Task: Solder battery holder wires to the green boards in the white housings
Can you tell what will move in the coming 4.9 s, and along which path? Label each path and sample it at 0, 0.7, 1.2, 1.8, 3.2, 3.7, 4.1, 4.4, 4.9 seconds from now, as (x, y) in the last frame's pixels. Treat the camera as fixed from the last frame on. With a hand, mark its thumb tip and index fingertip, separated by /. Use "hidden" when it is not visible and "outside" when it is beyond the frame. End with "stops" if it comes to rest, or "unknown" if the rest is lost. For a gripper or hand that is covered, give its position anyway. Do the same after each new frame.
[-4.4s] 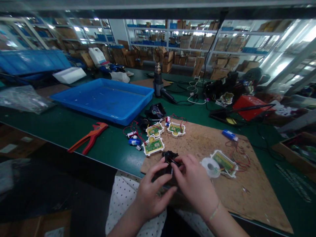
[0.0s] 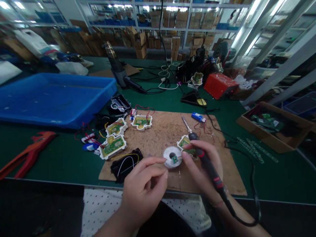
black and red soldering iron: (203, 158) (196, 154) (192, 152) (226, 148) (216, 163) (214, 163) (214, 163) (213, 163) (218, 163)
right hand: (185, 154)/(191, 144) (177, 155)/(186, 137) (176, 154)/(185, 137) (229, 146)/(220, 143) (211, 154)/(208, 164) (208, 153)/(206, 163) (208, 154)/(206, 163) (209, 154)/(206, 164) (217, 154)/(211, 162)

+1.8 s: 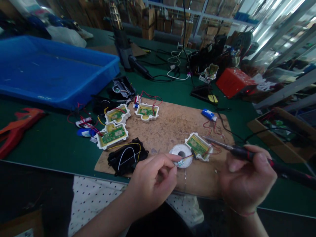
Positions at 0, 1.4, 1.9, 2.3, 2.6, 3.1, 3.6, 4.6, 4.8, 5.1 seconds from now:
black and red soldering iron: (253, 157) (238, 173) (236, 172) (236, 172) (235, 172) (241, 173) (222, 165) (212, 162) stops
left hand: (172, 169)/(171, 175) (172, 171)/(171, 176) (172, 171)/(172, 175) (172, 171)/(172, 175) (172, 171)/(172, 175) (172, 171)/(172, 176) (173, 171)/(172, 176) (136, 163)/(134, 156) (139, 159)/(134, 153) (138, 160)/(135, 158)
right hand: (256, 155)/(243, 150) (231, 161)/(225, 170) (228, 160)/(222, 169) (228, 160)/(222, 169) (229, 161)/(223, 170) (240, 162)/(229, 170) (198, 162)/(211, 145) (185, 162)/(200, 142) stops

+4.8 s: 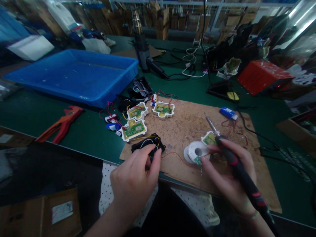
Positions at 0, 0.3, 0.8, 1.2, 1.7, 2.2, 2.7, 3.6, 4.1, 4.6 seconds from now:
black and red soldering iron: (233, 161) (233, 161) (235, 165) (235, 165) (233, 164) (232, 163) (234, 164) (270, 167) (272, 182) (262, 180)
left hand: (158, 152)/(154, 146) (157, 152)/(154, 151) (163, 160)/(167, 159) (179, 162)/(185, 160) (189, 163)/(192, 166) (190, 162)/(195, 164) (189, 160)/(194, 163) (188, 164)/(194, 168) stops
right hand: (203, 158)/(221, 140) (203, 158)/(220, 140) (204, 159)/(220, 141) (204, 159)/(219, 142) (204, 160)/(219, 141) (204, 160)/(219, 142) (204, 159)/(219, 141) (272, 170)/(255, 149) (271, 171)/(252, 174) (258, 169)/(243, 175)

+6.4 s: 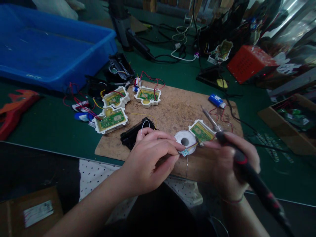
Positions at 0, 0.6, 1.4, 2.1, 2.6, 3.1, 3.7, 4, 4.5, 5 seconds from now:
black and red soldering iron: hidden (217, 154) (218, 154) (218, 154) (218, 154) (266, 169) (249, 171) (245, 169) (245, 170) (233, 162)
left hand: (173, 156)/(177, 161) (135, 157)/(140, 148) (154, 122)/(161, 117) (176, 153)/(177, 160) (174, 157)/(176, 161) (174, 154)/(177, 159) stops

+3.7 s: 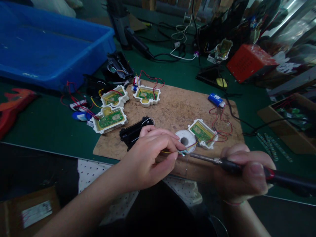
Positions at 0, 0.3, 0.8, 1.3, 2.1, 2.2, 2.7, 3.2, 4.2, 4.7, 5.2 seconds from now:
black and red soldering iron: (249, 170) (245, 169) (245, 169) (233, 162) (217, 152) (217, 152) (218, 152) (218, 153) (217, 152) (238, 155) (257, 174)
left hand: (173, 154)/(174, 159) (173, 153)/(174, 158) (173, 153)/(175, 157) (173, 153)/(175, 157) (170, 157)/(174, 156) (158, 156)/(165, 147) (129, 134)/(131, 126) (161, 147)/(166, 144) (175, 153)/(176, 157) stops
right hand: (251, 165)/(228, 163) (246, 161)/(227, 163) (245, 161)/(227, 163) unknown

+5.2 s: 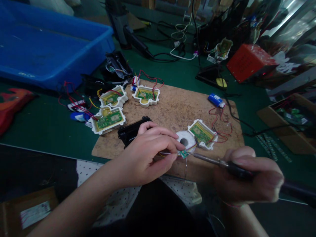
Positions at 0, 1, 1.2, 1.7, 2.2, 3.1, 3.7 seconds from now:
black and red soldering iron: (257, 176) (246, 173) (249, 174) (257, 173) outside (274, 50) (250, 53)
left hand: (173, 154)/(175, 159) (174, 154)/(176, 158) (173, 154)/(175, 158) (173, 154)/(175, 159) (169, 151)/(175, 157) (170, 151)/(175, 158) (167, 160)/(177, 145)
right hand: (244, 170)/(225, 147) (252, 167)/(222, 164) (261, 169)/(226, 164) (270, 167)/(234, 165) outside/(315, 102) (260, 44)/(248, 59) (223, 69)/(225, 83)

